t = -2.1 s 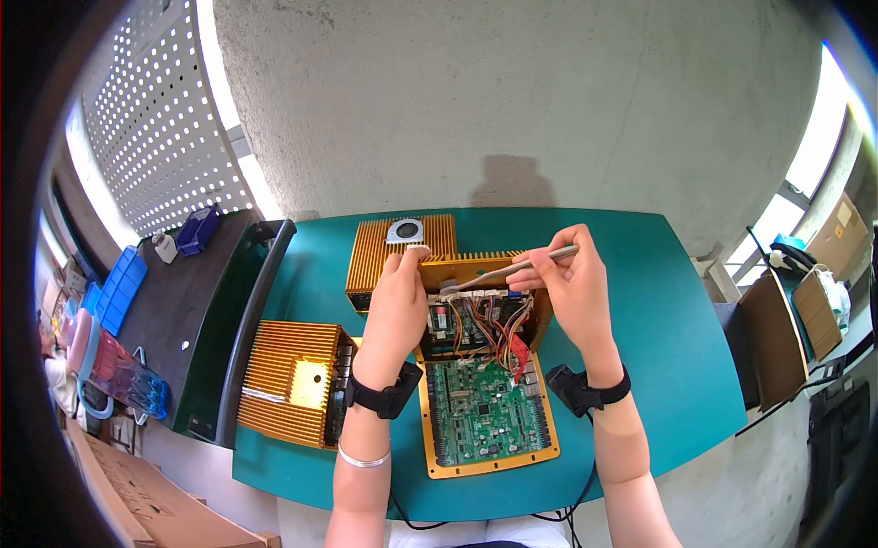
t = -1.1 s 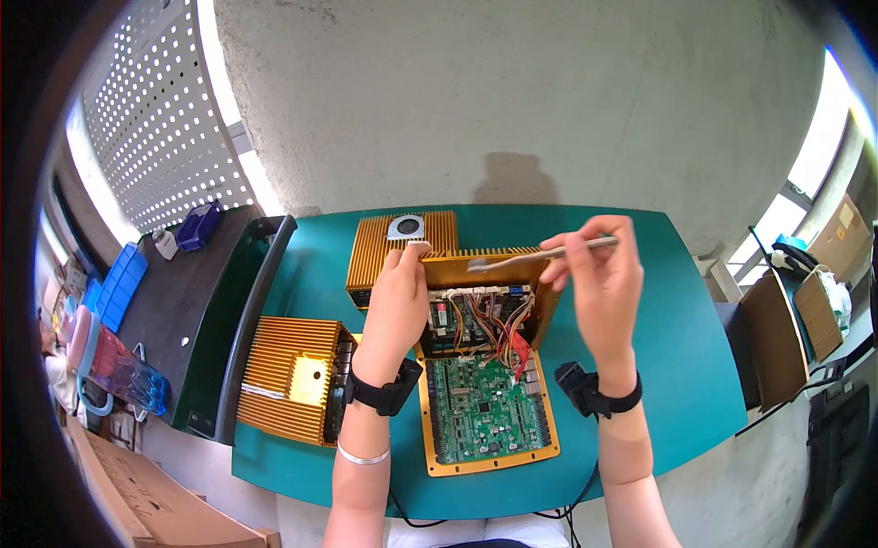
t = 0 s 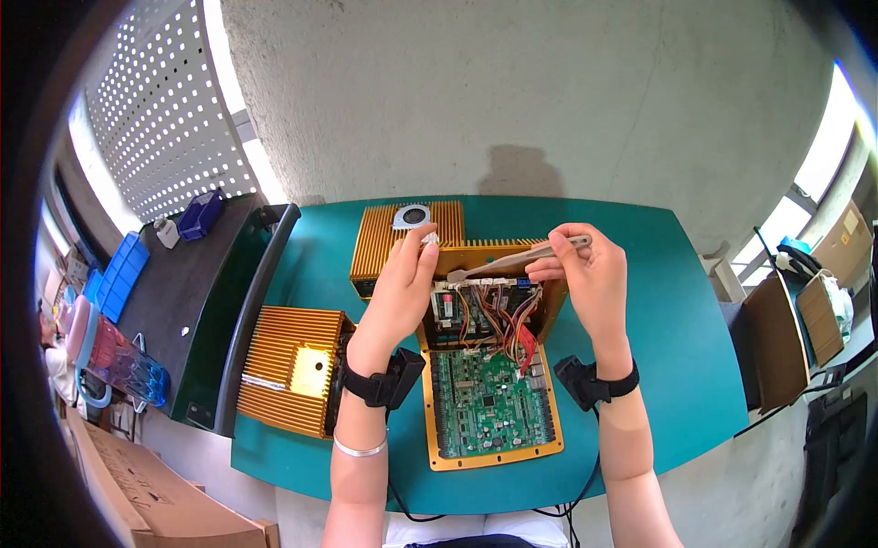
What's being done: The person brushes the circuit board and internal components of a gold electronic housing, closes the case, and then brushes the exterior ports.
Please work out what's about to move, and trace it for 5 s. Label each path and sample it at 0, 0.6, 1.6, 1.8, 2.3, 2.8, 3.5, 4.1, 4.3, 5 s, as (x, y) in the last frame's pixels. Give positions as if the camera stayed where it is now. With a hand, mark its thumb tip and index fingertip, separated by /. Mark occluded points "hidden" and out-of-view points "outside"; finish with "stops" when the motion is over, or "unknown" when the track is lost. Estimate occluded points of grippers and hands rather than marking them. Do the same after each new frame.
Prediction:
gray toothbrush: (519, 259) (537, 262) (497, 282) (494, 278) (530, 236) (476, 282) (508, 249) (528, 238) (526, 226) (576, 259)
gold finned housing with square recess and circuit board: (490, 326) (489, 326) (488, 327) (489, 328) (488, 327) (483, 326) (484, 325) (487, 326) (490, 327) (498, 362)
left hand: (431, 246)/(431, 228) (432, 248)/(434, 232) (431, 246)/(433, 230) (432, 246)/(433, 229) (411, 230)/(431, 221) (410, 240)/(439, 234) (407, 231)/(440, 232) (422, 245)/(439, 237) (421, 246)/(429, 242) (433, 305)/(425, 288)
right hand: (557, 233)/(550, 237) (572, 245)/(577, 252) (529, 280)/(542, 287) (530, 273)/(547, 276) (570, 243)/(578, 247) (499, 282)/(512, 280) (544, 250)/(555, 255) (555, 246)/(566, 243) (548, 249)/(553, 236) (591, 305)/(580, 286)

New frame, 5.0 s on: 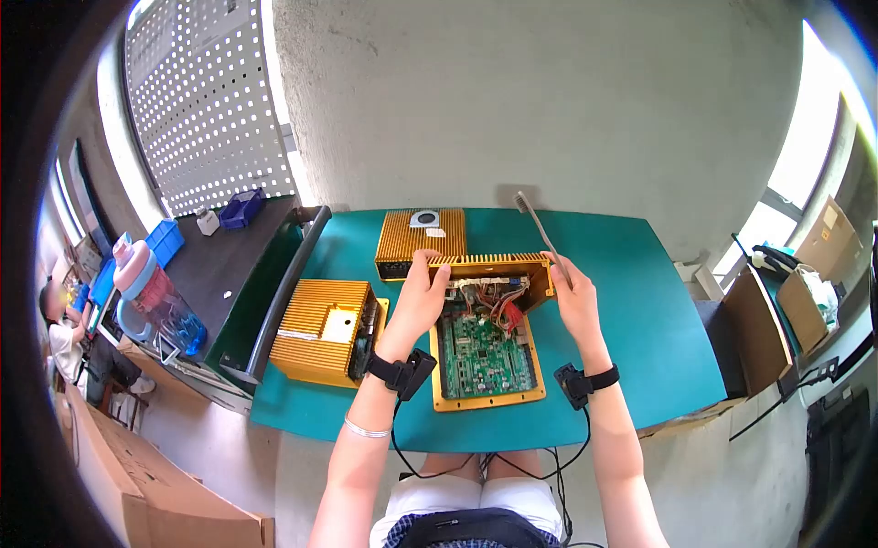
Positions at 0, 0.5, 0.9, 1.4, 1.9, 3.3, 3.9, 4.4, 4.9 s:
gray toothbrush: (542, 234) (577, 299) (588, 317) (585, 330) (569, 331) hidden (487, 234) (476, 229) (477, 232)
gold finned housing with square recess and circuit board: (488, 310) (489, 341) (488, 349) (488, 349) (489, 349) (640, 328) stops
left hand: (442, 264)/(437, 255) (447, 352)/(441, 325) (448, 385)/(442, 346) (432, 369)/(418, 348) (450, 373)/(441, 358) (596, 352)/(589, 328) (402, 271)/(382, 260) (395, 253)/(369, 259) (401, 252)/(379, 255)
right hand: (554, 265)/(547, 256) (568, 330)/(554, 323) (570, 350)/(552, 347) (569, 360)/(554, 368) (557, 367)/(545, 371) (671, 356)/(661, 347) (475, 253)/(472, 267) (451, 251)/(467, 265) (453, 249)/(470, 261)

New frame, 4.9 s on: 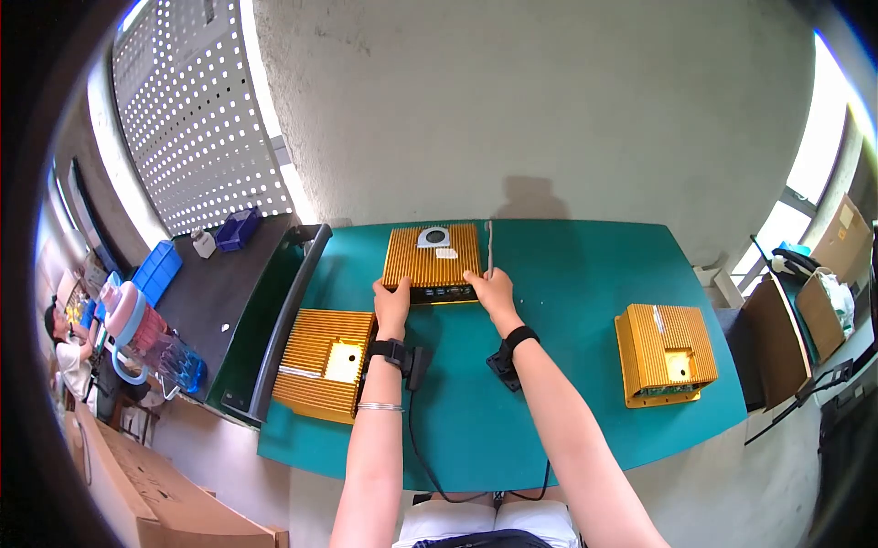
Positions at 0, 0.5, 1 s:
gray toothbrush: (490, 251) (495, 250) (537, 288)
gold finned housing with round fan: (432, 263) (435, 263) (471, 299)
left hand: (407, 276)/(385, 278) (411, 278)/(387, 282) (437, 316)/(415, 316)
right hand: (464, 271)/(483, 283) (470, 274)/(486, 285) (512, 314)/(523, 325)

